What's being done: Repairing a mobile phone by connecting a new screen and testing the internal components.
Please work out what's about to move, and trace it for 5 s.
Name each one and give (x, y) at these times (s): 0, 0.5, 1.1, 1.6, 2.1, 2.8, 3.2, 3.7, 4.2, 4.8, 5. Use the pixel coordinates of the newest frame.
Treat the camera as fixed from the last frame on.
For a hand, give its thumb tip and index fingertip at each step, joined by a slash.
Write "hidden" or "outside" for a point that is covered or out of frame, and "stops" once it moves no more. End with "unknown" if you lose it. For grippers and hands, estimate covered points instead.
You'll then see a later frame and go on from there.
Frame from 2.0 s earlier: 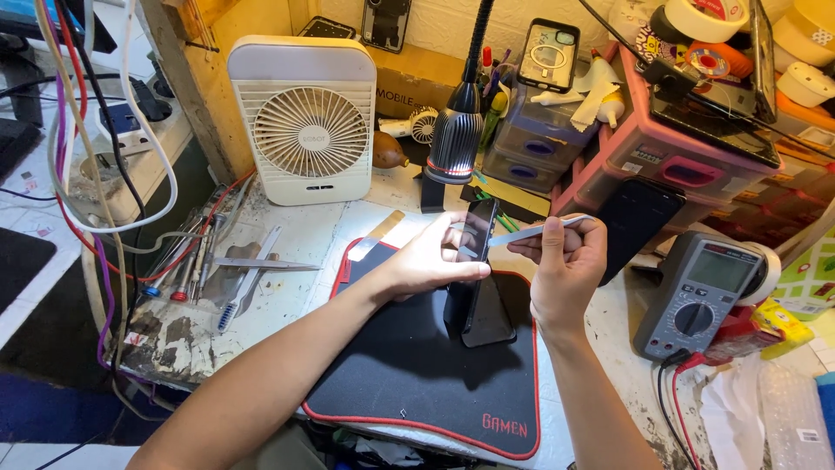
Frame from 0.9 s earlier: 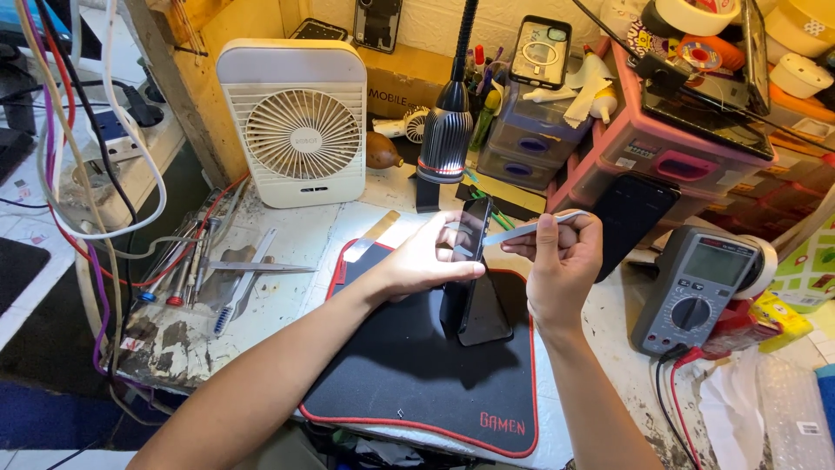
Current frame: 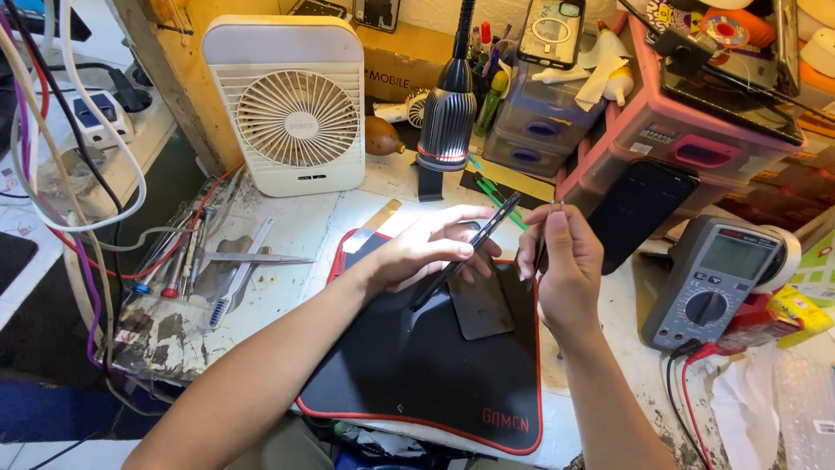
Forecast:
black smartphone without back cover: (467, 249) (470, 246) (440, 202) (457, 209) (426, 223) (442, 206) (467, 206) (469, 214) stops
metal tweezers: (543, 242) (543, 223) (480, 280) (473, 291) (461, 316) (416, 301) stops
purple charging cable: (91, 290) (91, 290) (91, 290) (91, 290) (91, 290) (91, 290) (91, 290) (91, 290) (98, 300) (77, 335) (99, 327)
left hand: (469, 248)/(498, 213) (475, 260)/(474, 190) (461, 226)/(415, 149) (467, 229)/(453, 182) (443, 190)/(439, 171) (464, 222)/(415, 146) (471, 233)/(449, 161) (317, 395)/(323, 371) (108, 332)/(98, 327) (61, 356)/(66, 334) (104, 375)/(97, 375)
right hand: (560, 214)/(528, 222) (545, 217)/(532, 218) (481, 285)/(476, 275) (465, 289)/(479, 271) (454, 287)/(464, 278) (465, 263)/(455, 230) (470, 244)/(468, 257) (468, 229)/(462, 235) stops

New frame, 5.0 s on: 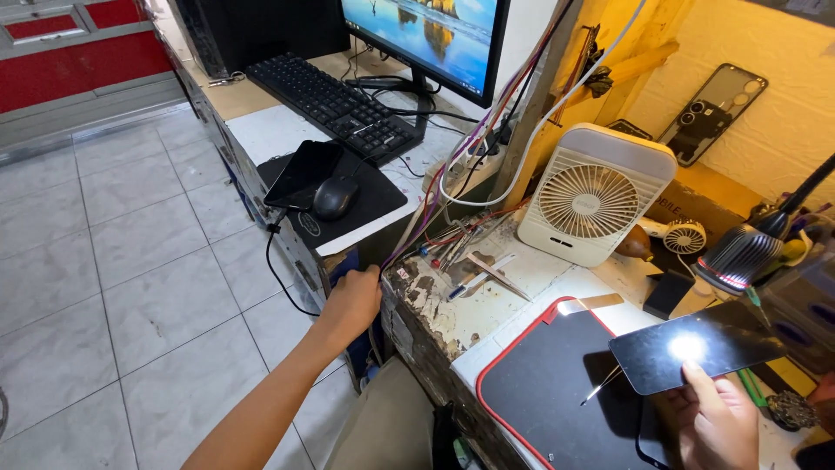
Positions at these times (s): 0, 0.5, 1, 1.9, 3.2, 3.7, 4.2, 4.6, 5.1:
black smartphone without back cover: (695, 347) (697, 348) (699, 349) (708, 351) (746, 348) (762, 365) (814, 384) outside (824, 376)
purple charging cable: (391, 261) (389, 265) (386, 267) (420, 232) (424, 402) (612, 364) (523, 310) (507, 307) (490, 307)
left hand: (377, 289)/(372, 287) (383, 282)/(374, 287) (378, 282)/(370, 285) (408, 226)/(413, 198) (474, 437)/(470, 467) (768, 367)/(813, 410) (702, 357)/(722, 387) (713, 357)/(695, 385) (710, 365)/(723, 375)
right hand: (688, 360)/(680, 366) (689, 361)/(681, 366) (690, 362)/(684, 362) (698, 362)/(694, 367) (738, 363)/(735, 344) (770, 380)/(770, 374) (817, 386)/(817, 382) outside outside/(824, 379)

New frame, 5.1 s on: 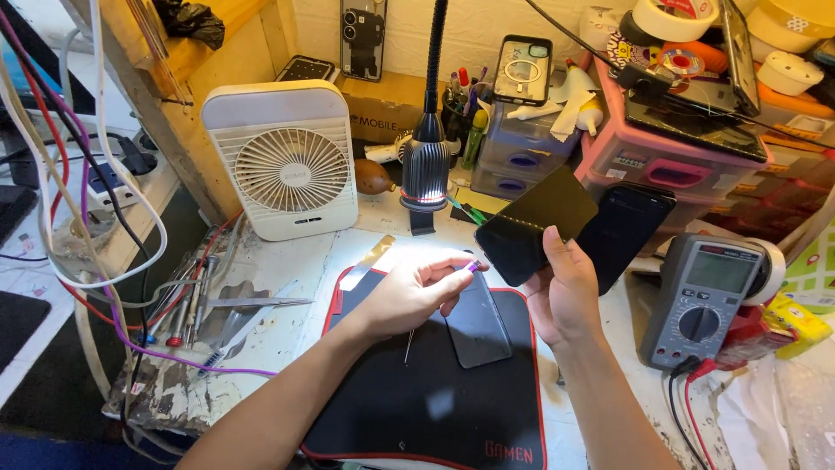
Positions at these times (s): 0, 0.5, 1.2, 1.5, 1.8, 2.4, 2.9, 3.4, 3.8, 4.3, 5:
black smartphone without back cover: (536, 226) (523, 231) (534, 221) (533, 222) (522, 226) (495, 240) stops
purple charging cable: (248, 371) (251, 371) (245, 373) (245, 373) (238, 376) (244, 378) (266, 373) (272, 370) stops
left hand: (468, 275)/(482, 273) (469, 281)/(484, 272) (466, 278)/(479, 285) (467, 282)/(474, 288) (463, 279)/(465, 269) (462, 273)/(461, 269) (460, 289)/(462, 263) (458, 294)/(460, 266) (461, 291)/(456, 274) (464, 289)/(462, 270) (463, 290)/(461, 263)
right hand: (555, 227)/(537, 228) (540, 232)/(525, 225) (535, 237)/(533, 211) (532, 238)/(534, 209) (523, 246)/(526, 216) (494, 254)/(491, 234) (492, 252)/(499, 272) (491, 253)/(504, 275) (490, 257)/(491, 241) (490, 256)/(497, 275) (494, 252)/(507, 278)

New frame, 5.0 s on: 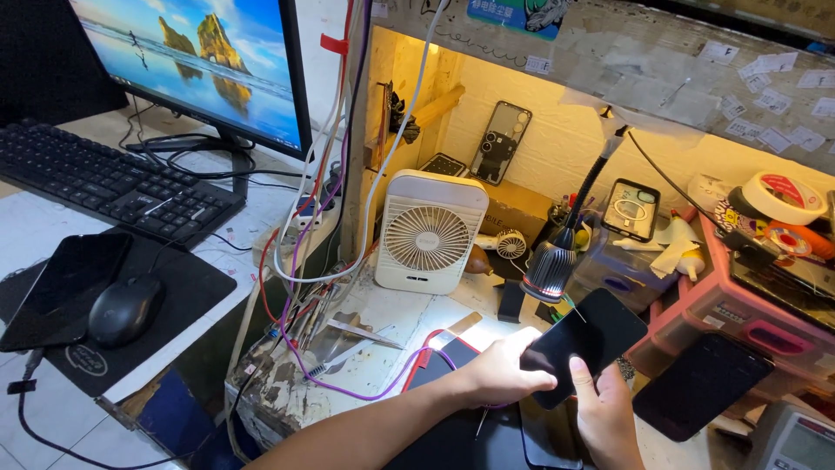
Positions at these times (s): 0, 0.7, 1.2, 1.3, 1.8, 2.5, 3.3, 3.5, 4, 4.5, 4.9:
black smartphone without back cover: (582, 346) (584, 343) (580, 348) (578, 351) (578, 354) (577, 352) (574, 355) (574, 357) (573, 356) (583, 354) (618, 358)
purple charging cable: (368, 397) (369, 395) (368, 399) (366, 400) (363, 403) (369, 404) (371, 403) (370, 403) (367, 404) (364, 402) (349, 398)
right hand: (576, 358)/(583, 387) (579, 356)/(585, 387) (575, 360)/(575, 362) (574, 362)/(576, 350) (582, 366)/(580, 344) (586, 365)/(588, 346) (577, 363)/(579, 340) (578, 363)/(579, 341) (578, 364)/(577, 342) (589, 367)/(585, 345) (619, 371)/(620, 353)

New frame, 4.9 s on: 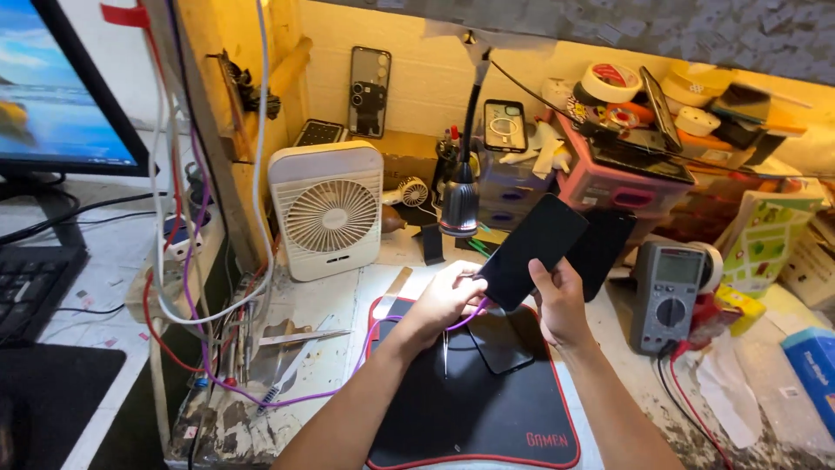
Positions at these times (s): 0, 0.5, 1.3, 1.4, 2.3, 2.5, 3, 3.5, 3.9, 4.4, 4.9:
black smartphone without back cover: (532, 252) (541, 250) (555, 246) (553, 246) (579, 268) (602, 314) (583, 319) (527, 265) (533, 265) (527, 267) (531, 273)
purple charging cable: (313, 397) (317, 394) (342, 388) (343, 389) (421, 369) (434, 380) (312, 400) (302, 404) (305, 406) (302, 407) (298, 409)
left hand: (491, 283)/(489, 274) (493, 305)/(485, 270) (492, 306)/(488, 277) (490, 308)/(488, 281) (499, 319)/(513, 306) (515, 325)/(527, 328) (534, 341)/(540, 331) (505, 294)/(498, 280) (511, 305)/(504, 276) (508, 313)/(496, 280) (512, 322)/(502, 282)
right hand: (536, 262)/(532, 247) (545, 262)/(541, 248) (555, 259)/(555, 239) (554, 259)/(552, 238) (576, 278)/(565, 275) (611, 325)/(584, 315) (594, 328)/(562, 304) (562, 249)/(548, 262) (558, 245)/(557, 273) (551, 245)/(546, 277) (550, 246)/(551, 281)

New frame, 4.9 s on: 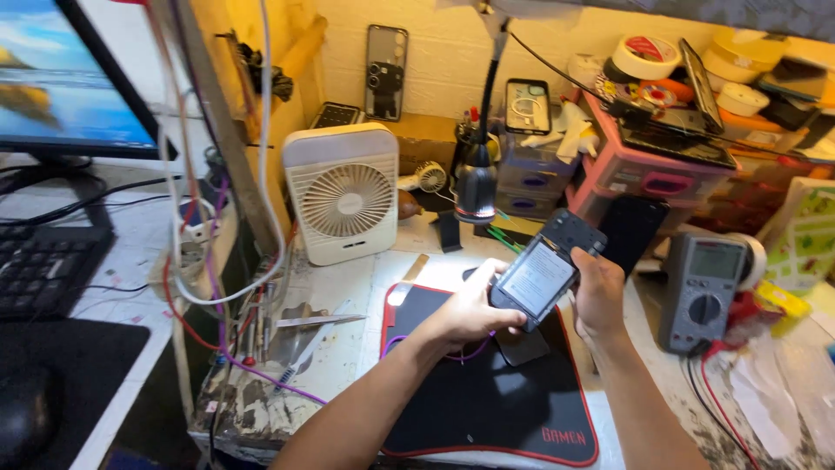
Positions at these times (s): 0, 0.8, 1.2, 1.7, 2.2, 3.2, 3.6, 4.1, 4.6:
black smartphone without back cover: (548, 269) (537, 277) (536, 280) (524, 273) (558, 299) (568, 247) (571, 248) (575, 247) (581, 246)
purple charging cable: (311, 396) (318, 404) (318, 410) (309, 407) (294, 414) (302, 405) stops
left hand: (527, 318)/(518, 276) (506, 327)/(503, 286) (508, 319)/(513, 301) (500, 291)/(507, 296) (518, 291)/(515, 311) (514, 291)/(513, 293) (513, 291)/(513, 296) (513, 290)/(514, 297) (514, 295)/(518, 303)
right hand: (569, 241)/(568, 278) (565, 256)/(555, 262) (564, 258)/(550, 261) (553, 252)/(537, 253) (543, 305)/(514, 283) (559, 256)/(555, 259) (560, 254)/(557, 263) (564, 250)/(558, 268) (572, 248)/(567, 265)

